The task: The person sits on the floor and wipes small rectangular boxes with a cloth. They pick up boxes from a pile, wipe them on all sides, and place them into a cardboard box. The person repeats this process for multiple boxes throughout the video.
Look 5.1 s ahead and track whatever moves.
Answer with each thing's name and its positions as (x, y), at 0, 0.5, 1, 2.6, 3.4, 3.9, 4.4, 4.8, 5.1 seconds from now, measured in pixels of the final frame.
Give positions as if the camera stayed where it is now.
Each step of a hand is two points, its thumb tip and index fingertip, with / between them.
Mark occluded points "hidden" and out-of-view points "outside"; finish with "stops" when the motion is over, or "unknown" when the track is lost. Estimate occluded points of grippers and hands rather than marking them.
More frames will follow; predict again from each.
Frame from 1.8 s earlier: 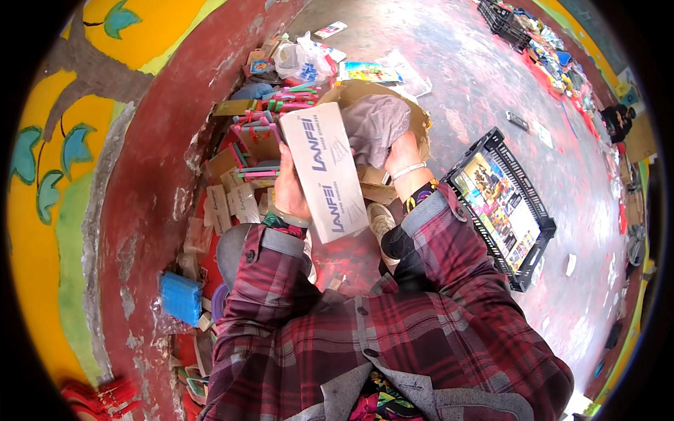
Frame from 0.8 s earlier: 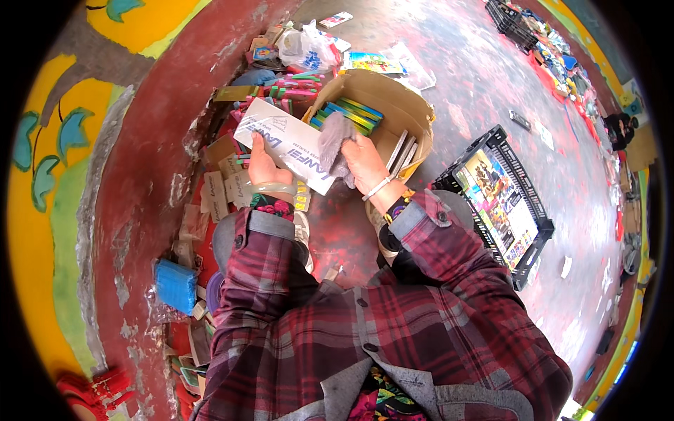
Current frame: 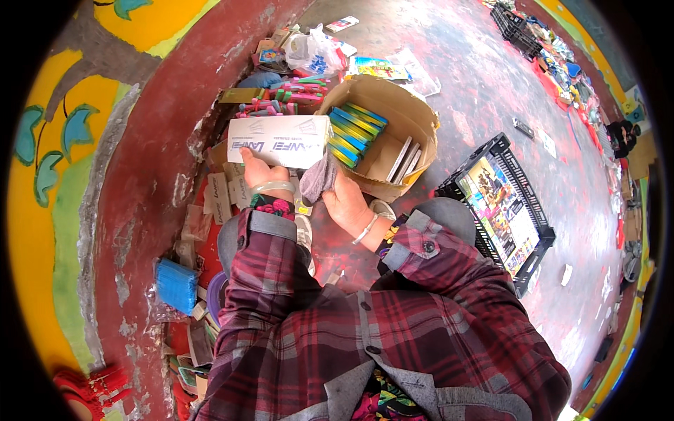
white LANFEI box with yellow labels: (279, 141) (303, 144) (342, 161) (362, 159) (308, 128) (364, 162) (308, 129) (307, 139) (299, 135)
grayish-purple cloth: (318, 178) (369, 128) (359, 142) (394, 117) (342, 170) (391, 123) (335, 174) (349, 164) (383, 128)
left hand: (241, 148)/(251, 141) (271, 129)/(281, 123) (323, 142)/(330, 131) (342, 146)/(357, 145) (285, 125)/(303, 121) (350, 157)/(355, 149) (278, 126)/(300, 121) (274, 125)/(301, 114) (262, 128)/(295, 108)
right hand: (323, 189)/(326, 155) (360, 139)/(356, 114) (368, 134)/(362, 130) (386, 115)/(380, 103) (334, 156)/(328, 142) (380, 121)/(379, 111) (344, 143)/(328, 141) (333, 155)/(327, 139) (375, 130)/(374, 111)

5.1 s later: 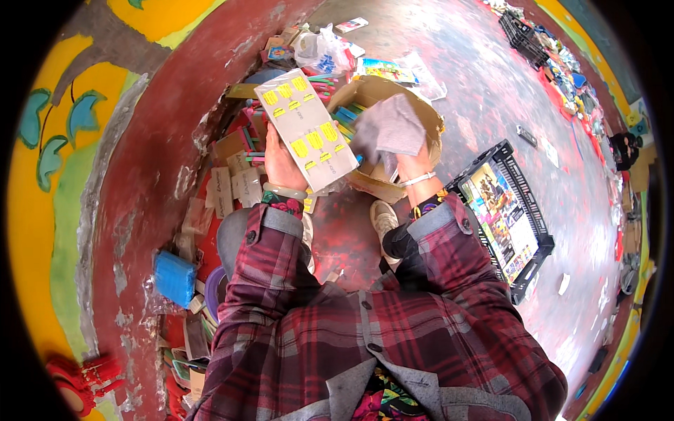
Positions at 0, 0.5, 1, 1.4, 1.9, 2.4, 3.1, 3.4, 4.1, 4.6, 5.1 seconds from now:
white LANFEI box with yellow labels: (306, 131) (333, 134) (324, 127) (352, 161) (343, 150) (382, 144) (336, 121) (356, 117) (358, 125) (364, 116) (317, 150)
grayish-purple cloth: (390, 128) (336, 164) (328, 164) (359, 135) (374, 131) (409, 131) (344, 169) (357, 156) (358, 157) (373, 154) (357, 177)
left hand: (271, 122)/(304, 104) (300, 131)/(331, 123) (296, 126)/(333, 118) (325, 148)/(350, 144) (342, 141)/(340, 124) (357, 153)/(367, 154) (317, 134)/(330, 135) (335, 136)/(343, 135) (321, 140)/(332, 140) (306, 123)/(319, 120) (282, 123)/(324, 109)
right hand: (382, 130)/(381, 111) (330, 184)/(320, 154) (327, 195)/(304, 163) (342, 158)/(341, 119) (386, 126)/(372, 106) (421, 115)/(402, 106) (343, 152)/(345, 137) (362, 136)/(355, 128) (358, 137)/(356, 127) (372, 132)/(364, 127) (343, 151)/(328, 154)

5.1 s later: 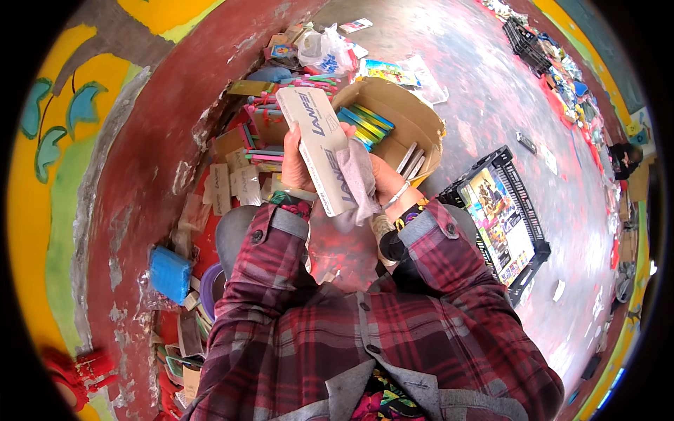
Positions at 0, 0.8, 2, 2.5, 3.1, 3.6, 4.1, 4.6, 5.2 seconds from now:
white LANFEI box with yellow labels: (320, 149) (325, 161) (335, 155) (287, 138) (292, 138) (293, 138) (291, 137) (299, 138) (289, 134)
grayish-purple cloth: (359, 178) (326, 139) (346, 138) (341, 164) (330, 156) (334, 160) (373, 146) (343, 168) (345, 172)
left hand: (286, 121)/(328, 109) (313, 155)/(323, 128) (309, 127)/(317, 124) (256, 133)/(265, 129) (269, 139)/(279, 133) (270, 139)/(279, 133) (265, 139)/(274, 131) (270, 134)/(280, 127) (263, 135)/(273, 127)
right hand: (346, 152)/(331, 154) (321, 176)/(324, 138) (350, 135)/(341, 129) (339, 154)/(330, 148) (331, 164)/(331, 150) (339, 163)/(336, 152) (389, 136)/(378, 125) (341, 160)/(337, 148) (346, 169)/(338, 155)

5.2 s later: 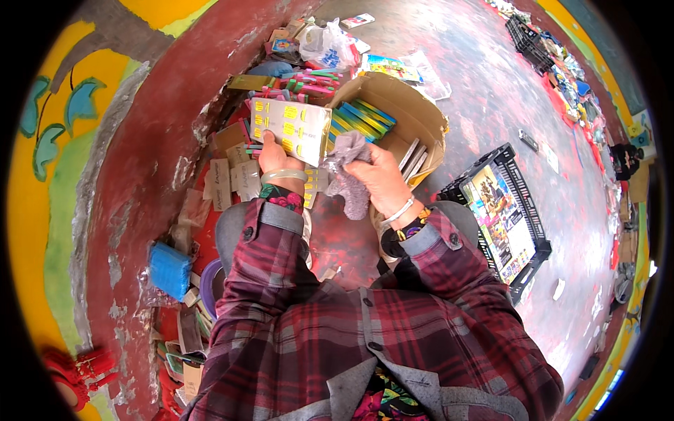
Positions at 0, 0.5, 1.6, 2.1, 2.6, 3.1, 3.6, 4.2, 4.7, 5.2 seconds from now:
white LANFEI box with yellow labels: (290, 129) (287, 132) (346, 149) (363, 116) (385, 148) (397, 166) (400, 169) (400, 163) stops
grayish-purple cloth: (348, 168) (365, 141) hidden (306, 118) (251, 110) (272, 111) (277, 112) (286, 115) (375, 126) (390, 122)
left hand: (264, 130)/(274, 122) (286, 125)/(306, 127) (332, 132)/(351, 130) (292, 117)/(300, 107) (224, 113)/(234, 99) (247, 110)/(256, 100) (255, 111)/(261, 102) (272, 115)/(277, 103) (386, 158)/(384, 123) (242, 196)/(236, 199)
right hand: (348, 165)/(340, 150) (373, 141)/(356, 129) (353, 139)/(347, 141) (382, 109)/(377, 109) (401, 139)/(393, 138) (399, 165)/(397, 165) (400, 174)/(397, 169) (360, 113)/(357, 117) (409, 114)/(386, 116) (427, 107)/(405, 93)

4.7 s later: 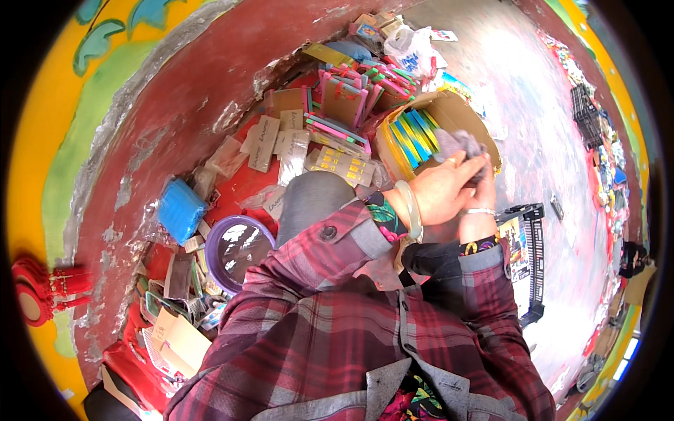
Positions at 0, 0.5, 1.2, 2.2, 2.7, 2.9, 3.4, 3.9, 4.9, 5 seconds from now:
grayish-purple cloth: (459, 151) (471, 153) (467, 165) (485, 158) (503, 154) (431, 154) (470, 136) (485, 132) (438, 142) (421, 137)
white LANFEI box with yellow labels: (293, 156) (293, 156) (294, 144) (333, 86) (444, 130) (445, 117) (453, 172) (449, 188) (435, 168) (429, 151)
left hand: (466, 186)/(474, 154) (287, 160)/(279, 161) (306, 172)/(282, 152) (274, 79)/(344, 71) (408, 96)/(446, 105) (407, 99)/(446, 104) (434, 142)/(454, 148) (444, 166)/(456, 177) (429, 148)/(436, 144) (417, 136)/(425, 130)
right hand: (486, 152)/(467, 144) (510, 155)/(494, 133) (501, 162)/(484, 143) (509, 157)/(498, 142) (532, 159)/(517, 135) (424, 192)/(421, 156) (465, 145)/(483, 116) (495, 138)/(491, 131) (440, 139)/(461, 115) (424, 149)/(449, 122)

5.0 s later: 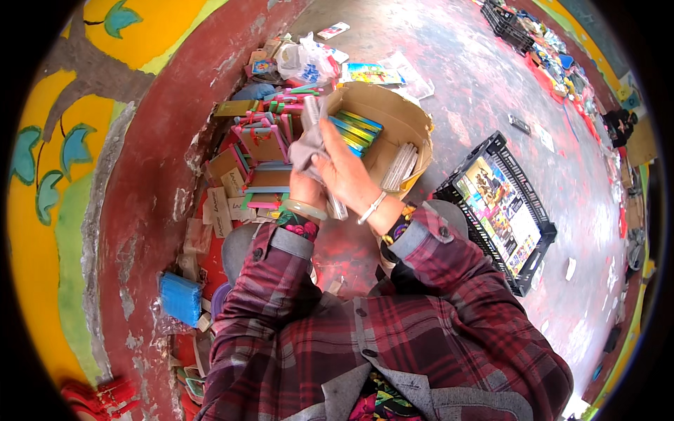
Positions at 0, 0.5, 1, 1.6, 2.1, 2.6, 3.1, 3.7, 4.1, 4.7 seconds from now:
grayish-purple cloth: (307, 152) (340, 178) (335, 192) (303, 166) (372, 115) (345, 124) (318, 133) (331, 178) (344, 159) (338, 130)
white LANFEI box with yellow labels: (323, 158) (305, 135) (272, 148) (305, 152) (348, 183) (344, 186) (326, 173) (294, 142) (325, 155) (341, 175)
left hand: (310, 150)/(318, 139) (267, 129)/(287, 118) (232, 132)/(281, 112) (278, 139)/(315, 125) (337, 156)/(367, 165) (336, 156)/(357, 167) (305, 145)/(321, 140) (267, 131)/(288, 118) (302, 141)/(319, 129) (312, 145)/(341, 143)
right hand: (316, 160)/(326, 121) (334, 164)/(324, 147) (333, 177)/(323, 171) (307, 203)/(297, 163) (375, 112)/(370, 110) (354, 125)/(356, 113) (334, 150)/(323, 133) (331, 167)/(335, 137) (344, 150)/(352, 127) (344, 137)/(340, 109)

